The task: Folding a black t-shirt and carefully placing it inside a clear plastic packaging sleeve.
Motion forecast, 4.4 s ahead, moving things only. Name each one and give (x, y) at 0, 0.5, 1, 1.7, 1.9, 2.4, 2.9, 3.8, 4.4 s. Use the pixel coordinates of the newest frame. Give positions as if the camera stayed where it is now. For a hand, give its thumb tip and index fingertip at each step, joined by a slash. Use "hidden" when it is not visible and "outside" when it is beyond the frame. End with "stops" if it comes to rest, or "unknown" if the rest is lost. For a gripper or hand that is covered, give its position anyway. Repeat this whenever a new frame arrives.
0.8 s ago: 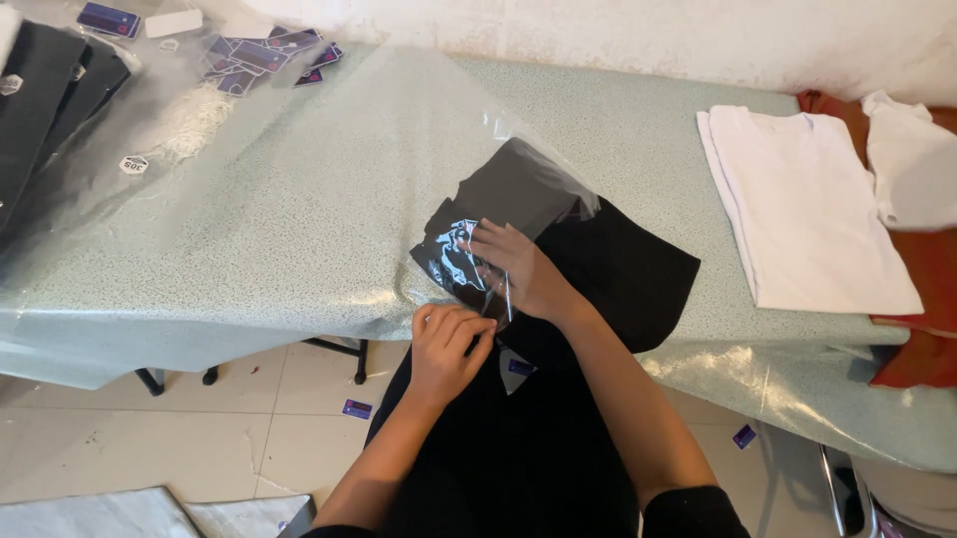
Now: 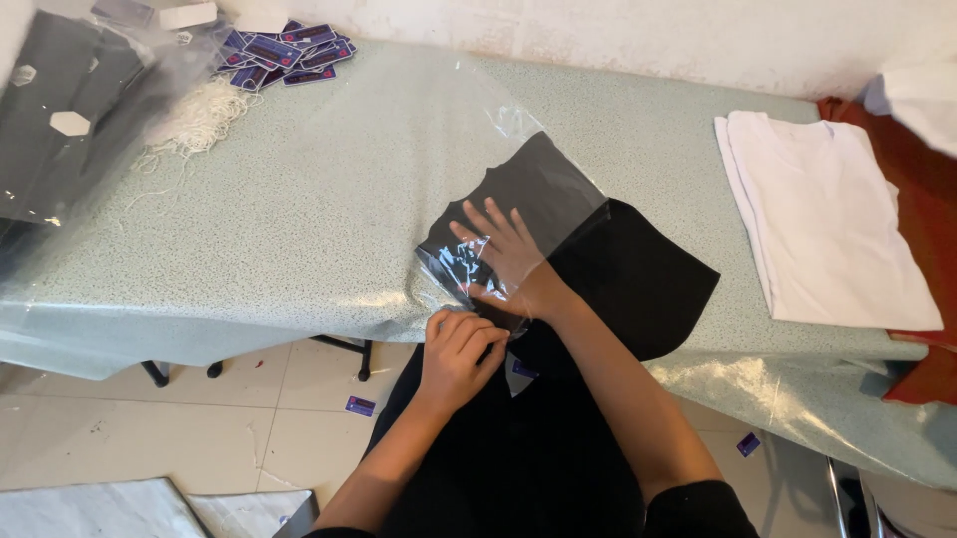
black folded t-shirt: (573, 256) (570, 256) (551, 254) (512, 224) (510, 223) (492, 210) (431, 175) (438, 170) (516, 197)
clear plastic sleeve: (456, 187) (457, 187) (445, 183) (442, 174) (440, 171) (438, 160) (424, 165) (451, 187) (523, 214)
left hand: (504, 336)/(506, 334) (511, 355)/(504, 344) (512, 332)/(516, 303) (515, 311)/(522, 281) (529, 303)/(531, 271) (527, 307)/(537, 281) (531, 298)/(541, 271) (515, 314)/(524, 290) (499, 344)/(521, 337)
right hand: (461, 291)/(448, 233) (481, 285)/(460, 249) (503, 305)/(497, 251) (450, 230)/(467, 182) (454, 244)/(464, 197) (453, 272)/(444, 214) (384, 201)/(381, 153) (528, 205)/(526, 175) (608, 293)/(621, 242)

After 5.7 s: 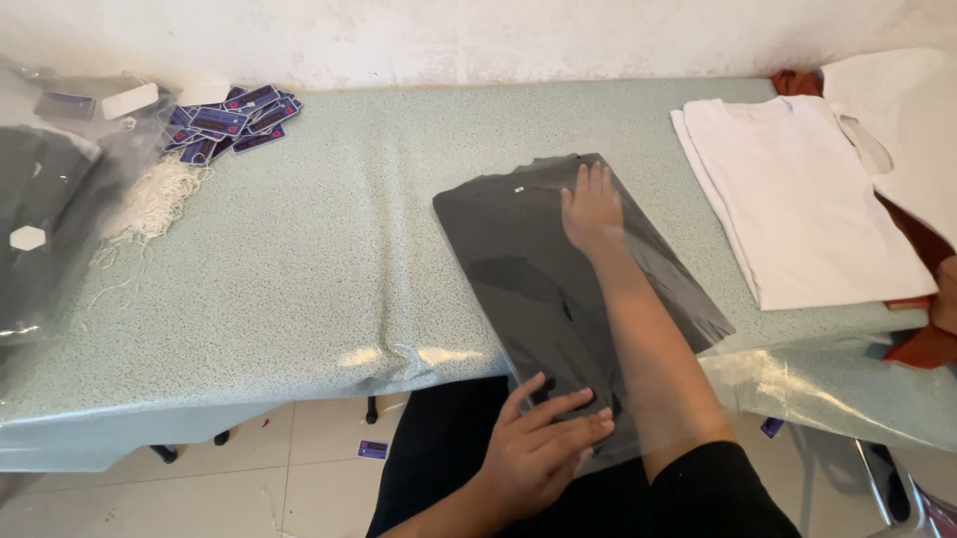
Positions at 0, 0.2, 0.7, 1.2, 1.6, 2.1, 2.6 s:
black folded t-shirt: (574, 273) (574, 268) (572, 269) (567, 282) (552, 288) (554, 299) (654, 222)
clear plastic sleeve: (580, 291) (581, 290) (578, 289) (570, 302) (552, 310) (555, 316) (656, 246)
left hand: (585, 439)/(606, 426) (590, 444)/(612, 435) (578, 439)/(598, 426) (500, 435)/(511, 425) (442, 412)/(418, 373) (438, 421)/(423, 376) (446, 436)/(456, 414)
right hand: (565, 187)/(586, 163) (562, 179)/(584, 152) (551, 225)/(577, 190) (610, 478)/(591, 453) (706, 393)/(656, 379) (661, 369)/(643, 352) (631, 179)/(622, 152)

